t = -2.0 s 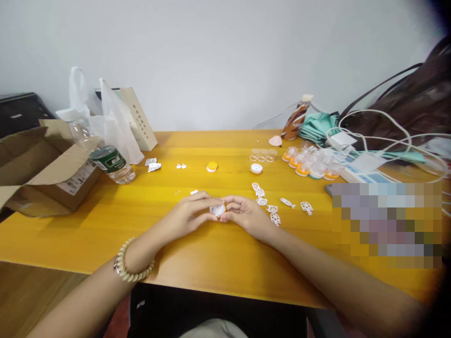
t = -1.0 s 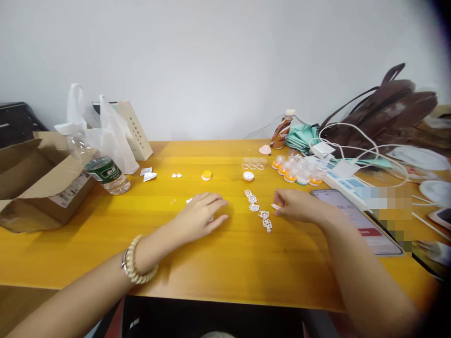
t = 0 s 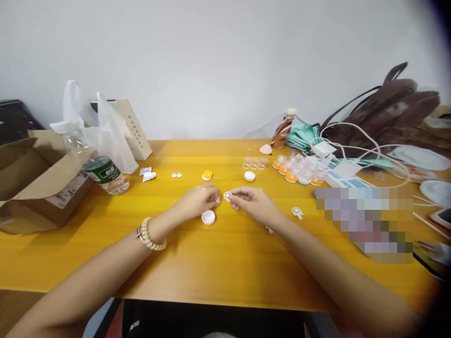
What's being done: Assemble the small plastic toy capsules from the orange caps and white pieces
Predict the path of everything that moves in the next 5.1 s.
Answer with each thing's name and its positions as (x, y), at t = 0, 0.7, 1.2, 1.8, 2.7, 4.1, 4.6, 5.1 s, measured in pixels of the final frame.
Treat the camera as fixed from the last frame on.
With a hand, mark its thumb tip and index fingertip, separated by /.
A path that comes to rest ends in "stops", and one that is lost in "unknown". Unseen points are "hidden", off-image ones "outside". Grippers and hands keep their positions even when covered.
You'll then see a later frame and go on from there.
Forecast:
flat white lattice piece: (228, 196) (230, 194) (225, 199) (222, 206) (224, 206) (227, 195) (226, 194) (224, 198)
small white lattice piece: (218, 200) (216, 198) (216, 189) (221, 204) (223, 206) hidden hidden hidden
small white lattice crosspiece: hidden (220, 202) (225, 210) (225, 210) (225, 210) (225, 210) (218, 209) (216, 206)
left hand: (218, 202)/(217, 203) (220, 202)/(220, 194) (217, 193)/(218, 188) (223, 208)/(226, 202) (224, 203)/(225, 202) (228, 206)/(227, 208) (225, 214)/(224, 208) (215, 206)/(219, 206)
right hand: (229, 197)/(228, 198) (231, 196)/(231, 194) (229, 202)/(229, 199) (228, 206)/(227, 204) (226, 207)/(226, 205) (229, 198)/(232, 190) (229, 198)/(231, 191) (227, 201)/(228, 194)

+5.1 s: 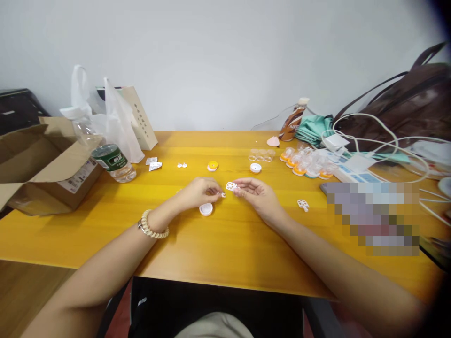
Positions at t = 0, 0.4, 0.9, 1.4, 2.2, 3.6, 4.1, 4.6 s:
white capsule base with orange cap: (206, 208) (206, 208) (206, 208) (206, 208) (206, 208) (206, 208) (209, 208) (221, 205)
flat white lattice piece: (231, 187) (231, 187) (231, 187) (229, 190) (232, 189) (206, 201) (209, 204) (221, 201)
small white lattice crosspiece: (223, 194) (220, 182) (222, 180) (227, 190) (230, 189) hidden hidden hidden
left hand: (221, 195)/(225, 196) (221, 182)/(222, 180) (222, 180)/(225, 175) (229, 191)/(233, 187) (234, 191)/(230, 189) (206, 204)/(210, 205) (211, 206)/(214, 208) (225, 204)/(226, 205)
right hand: (234, 191)/(235, 184) (234, 191)/(235, 185) (233, 192)/(235, 185) (233, 193)/(240, 185) (232, 193)/(245, 188) (227, 201)/(228, 193) (226, 204)/(224, 198) (222, 214)/(222, 201)

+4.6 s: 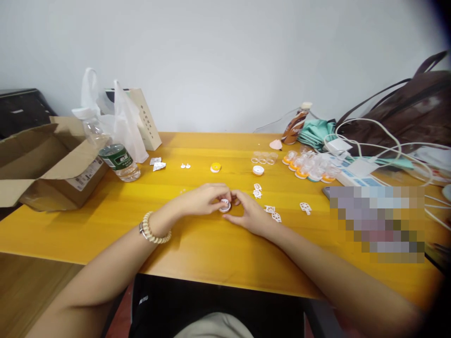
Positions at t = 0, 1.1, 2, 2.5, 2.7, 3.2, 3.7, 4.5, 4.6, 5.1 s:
clear capsule cover: (255, 158) (257, 156) (221, 194) (222, 195) (223, 195) (224, 195) stops
left hand: (229, 205)/(229, 206) (259, 160)/(261, 151) (223, 196)/(220, 186) (226, 200)/(221, 192) (225, 199)/(221, 191) (225, 199)/(221, 190) (221, 200)/(229, 191) (224, 201)/(227, 192) (222, 202)/(230, 195) (221, 203)/(229, 191)

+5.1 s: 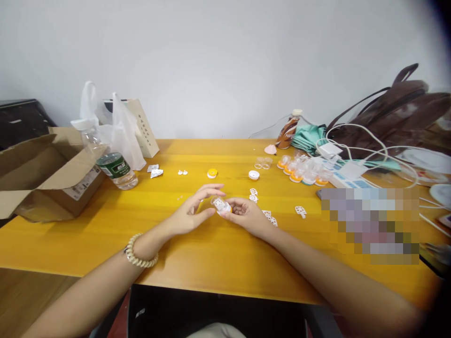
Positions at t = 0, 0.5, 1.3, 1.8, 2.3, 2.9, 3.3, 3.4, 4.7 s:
left hand: (217, 208)/(224, 197) (220, 210)/(219, 188) (220, 208)/(219, 199) (222, 221)/(229, 203) (225, 220)/(225, 204) (227, 213)/(224, 201) (229, 216)/(227, 201) (229, 217)/(228, 201) (228, 211)/(226, 205)
right hand: (220, 214)/(218, 208) (220, 215)/(219, 209) (220, 214)/(218, 209) (224, 215)/(221, 215) (225, 214)/(221, 221) (230, 205)/(222, 216) (230, 196)/(225, 216) (230, 196)/(230, 220) (233, 197)/(221, 205)

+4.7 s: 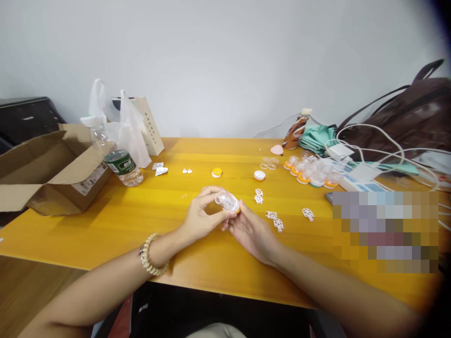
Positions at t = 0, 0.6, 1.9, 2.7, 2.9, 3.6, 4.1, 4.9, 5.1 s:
white capsule base with orange cap: (233, 205) (233, 204) (230, 203) (294, 177) (293, 176) (288, 167) stops
clear capsule cover: (224, 200) (225, 199) (228, 202) (289, 178) (289, 177) (292, 162) stops
bunch of clear capsule covers: (269, 163) (269, 163) (269, 163) (269, 163) (269, 163) (269, 163) (274, 163) (245, 168) (245, 168)
left hand: (234, 212)/(232, 205) (236, 211)/(234, 202) (233, 212)/(235, 197) (236, 228)/(240, 204) (236, 230)/(240, 207) (234, 224)/(240, 207) (273, 165)/(280, 168) (244, 165)/(251, 156) (220, 163)/(229, 150)
right hand: (240, 197)/(226, 205) (240, 206)/(232, 203) (237, 197)/(231, 200) (284, 178)/(289, 176) (285, 178)/(293, 169) (285, 176)/(285, 175) (293, 170)/(287, 168) (270, 178)/(268, 171) (260, 184)/(257, 172)

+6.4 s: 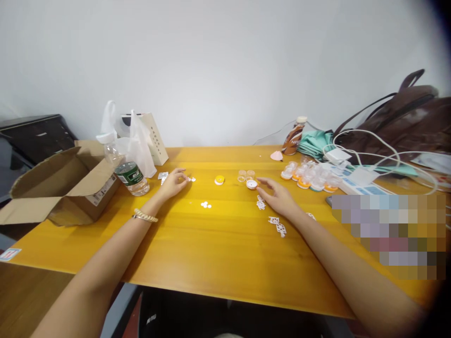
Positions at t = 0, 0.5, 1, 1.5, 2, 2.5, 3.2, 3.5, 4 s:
small white gear with shaft: (188, 178) (202, 195) (221, 219) (221, 216) (221, 216) (222, 213) (224, 213) stops
orange round cap: (220, 178) (220, 178) (220, 178) (219, 178) (221, 203) (222, 213) (226, 212) stops
left hand: (189, 181)/(188, 182) (222, 205)/(222, 208) (231, 221)/(232, 224) (196, 212)/(198, 213) (195, 208)/(198, 207) (212, 214)/(217, 210) (217, 214)/(225, 216) (212, 220)/(224, 214) (214, 221)/(225, 211)
right hand: (257, 188)/(254, 179) (256, 188)/(254, 179) (230, 185)/(226, 178) (220, 181)/(217, 172) (222, 206)/(220, 195) (223, 222)/(220, 207) (228, 216)/(222, 203) (229, 219)/(224, 203) (232, 218)/(226, 209)

